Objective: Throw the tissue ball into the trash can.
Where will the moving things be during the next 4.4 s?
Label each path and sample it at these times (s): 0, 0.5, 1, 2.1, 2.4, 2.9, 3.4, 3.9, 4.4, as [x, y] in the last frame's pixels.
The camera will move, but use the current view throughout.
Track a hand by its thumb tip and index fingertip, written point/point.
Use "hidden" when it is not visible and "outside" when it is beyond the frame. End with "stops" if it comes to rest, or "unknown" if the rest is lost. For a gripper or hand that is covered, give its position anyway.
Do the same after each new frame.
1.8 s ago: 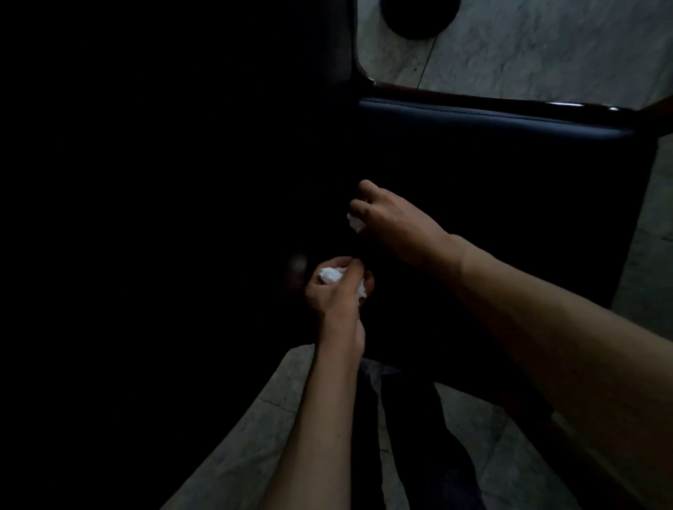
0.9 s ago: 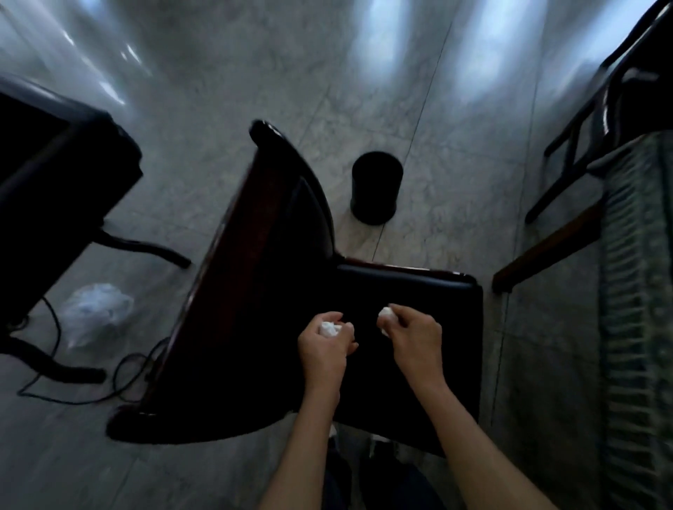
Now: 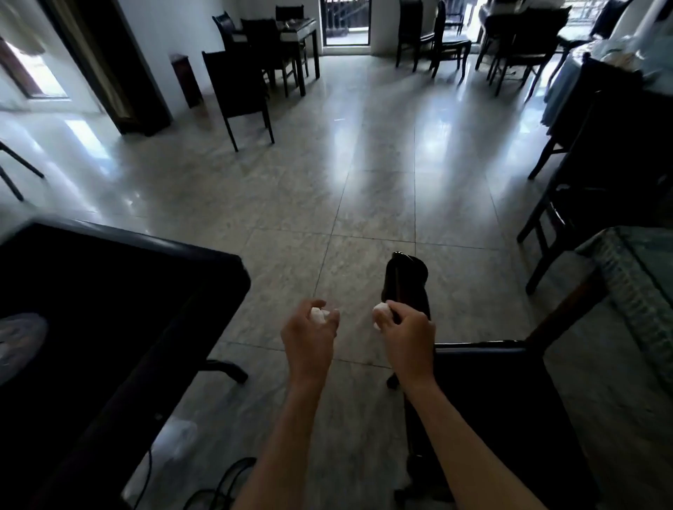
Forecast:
crumpled white tissue ball: [320, 314] [272, 269] [310, 178] [416, 135] [422, 170] [405, 241] [404, 267] [402, 273] hidden
crumpled white tissue ball: [382, 312] [326, 266] [350, 185] [439, 147] [437, 184] [417, 252] [411, 279] hidden hidden
left hand: [337, 310]/[327, 306] [286, 266]/[278, 261] [319, 178]/[316, 172] [422, 137]/[424, 131] [426, 172]/[427, 165] [409, 244]/[407, 241] [408, 270]/[403, 267] [405, 273]/[401, 277] [414, 253]/[411, 252]
right hand: [376, 309]/[381, 325] [326, 266]/[326, 279] [350, 185]/[349, 191] [437, 145]/[436, 149] [435, 183]/[433, 186] [416, 250]/[415, 253] [411, 276]/[409, 279] [408, 282]/[407, 284] [417, 259]/[420, 265]

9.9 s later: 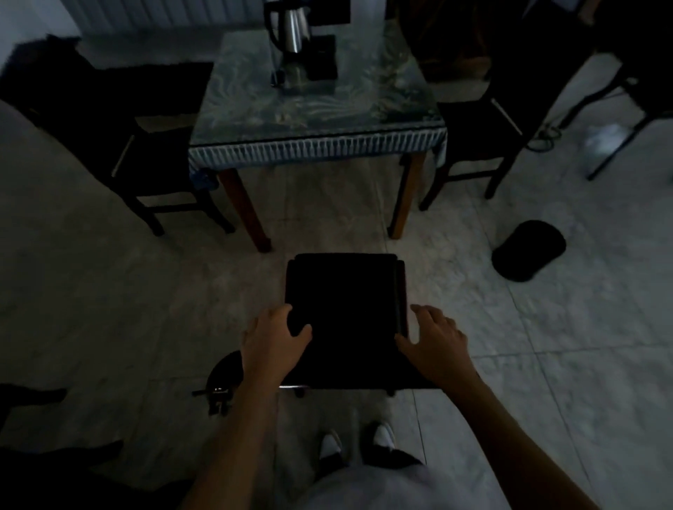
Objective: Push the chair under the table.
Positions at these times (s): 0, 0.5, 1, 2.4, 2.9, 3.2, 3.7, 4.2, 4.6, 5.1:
dark wooden chair with black seat: [342, 336] [342, 331] [343, 327] [342, 305] [343, 280] [344, 266] [344, 241] [340, 215] [336, 196] [332, 180]
left hand: [312, 323]/[291, 311] [245, 357]/[216, 371] [291, 352]/[294, 352] [308, 329]/[301, 321] [305, 293]/[305, 288] [307, 272]/[308, 274] [311, 241]/[312, 240] [309, 212]/[308, 213] [304, 185]/[303, 198] [300, 175]/[298, 182]
right hand: [396, 334]/[414, 306] [449, 365]/[449, 368] [391, 356]/[396, 357] [388, 325]/[390, 321] [387, 288]/[394, 288] [386, 270]/[389, 269] [381, 238]/[385, 239] [376, 207]/[377, 208] [370, 186]/[372, 189] [363, 171]/[365, 173]

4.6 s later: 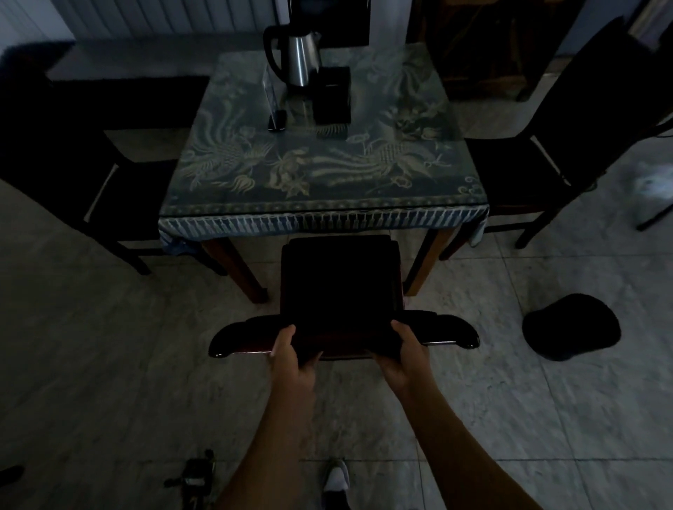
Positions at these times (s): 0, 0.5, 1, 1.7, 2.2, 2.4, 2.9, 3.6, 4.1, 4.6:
dark wooden chair with black seat: [342, 303] [334, 274] [330, 262] [334, 259] [336, 260] [335, 258] [332, 260] [328, 280] stops
left hand: [295, 323]/[295, 327] [292, 295]/[290, 296] [294, 276]/[290, 280] [295, 274]/[293, 276] [294, 273]/[293, 275] [293, 271]/[293, 273] [303, 271]/[303, 280] [295, 188]/[272, 160] [301, 171]/[278, 128] [268, 177]/[243, 140]
right hand: [388, 326]/[391, 319] [379, 295]/[382, 290] [377, 276]/[380, 278] [376, 274]/[383, 275] [377, 274]/[385, 276] [379, 271]/[383, 274] [373, 276]/[375, 286] [347, 190]/[362, 156] [344, 172]/[360, 124] [306, 175]/[315, 134]

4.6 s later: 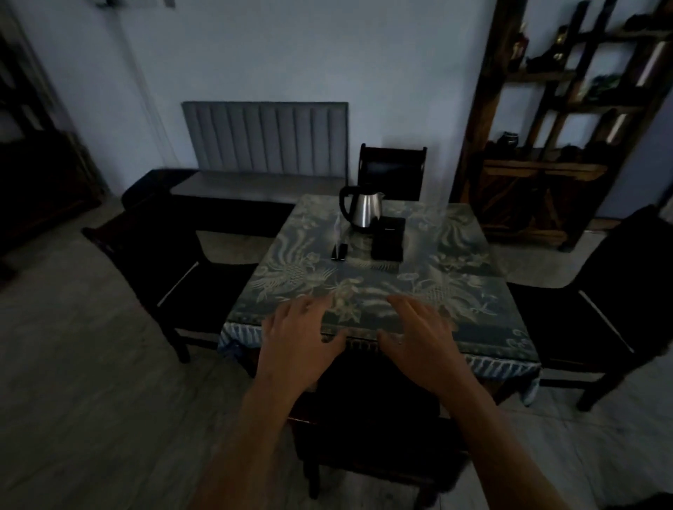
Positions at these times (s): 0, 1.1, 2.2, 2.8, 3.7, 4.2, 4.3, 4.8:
left hand: [347, 328]/[331, 293] [33, 280]/[13, 265] outside outside [105, 150]/[114, 147] [149, 156]/[163, 151] [152, 157]/[166, 152] [148, 172]/[162, 170]
right hand: [377, 330]/[387, 295] [61, 270]/[70, 246] [12, 205]/[19, 194] [5, 180]/[18, 173] [111, 154]/[127, 152] [150, 164]/[164, 161] [152, 166]/[165, 164] [138, 183]/[147, 186]

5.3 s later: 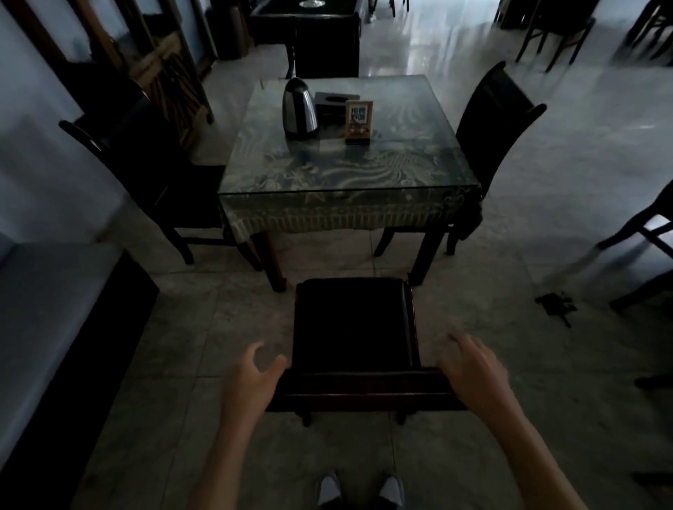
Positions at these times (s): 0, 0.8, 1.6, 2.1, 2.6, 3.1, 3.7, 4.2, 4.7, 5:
dark wooden chair with black seat: [355, 352] [357, 352] [359, 352] [360, 348] [356, 332] [356, 311] [355, 289] [351, 276] [349, 269] [348, 265]
left hand: [283, 353]/[263, 343] [317, 380]/[312, 384] [321, 383]/[318, 382] [320, 377]/[316, 378] [313, 354]/[310, 355] [318, 327]/[313, 332] [319, 297]/[314, 305] [315, 278]/[312, 285] [312, 268]/[309, 275] [314, 263]/[310, 270]
right hand: [441, 354]/[450, 336] [431, 377]/[417, 380] [423, 383]/[423, 382] [425, 377]/[422, 373] [413, 354]/[414, 352] [410, 325]/[410, 323] [403, 294]/[407, 297] [396, 278]/[398, 282] [392, 268]/[393, 271] [391, 263]/[394, 268]

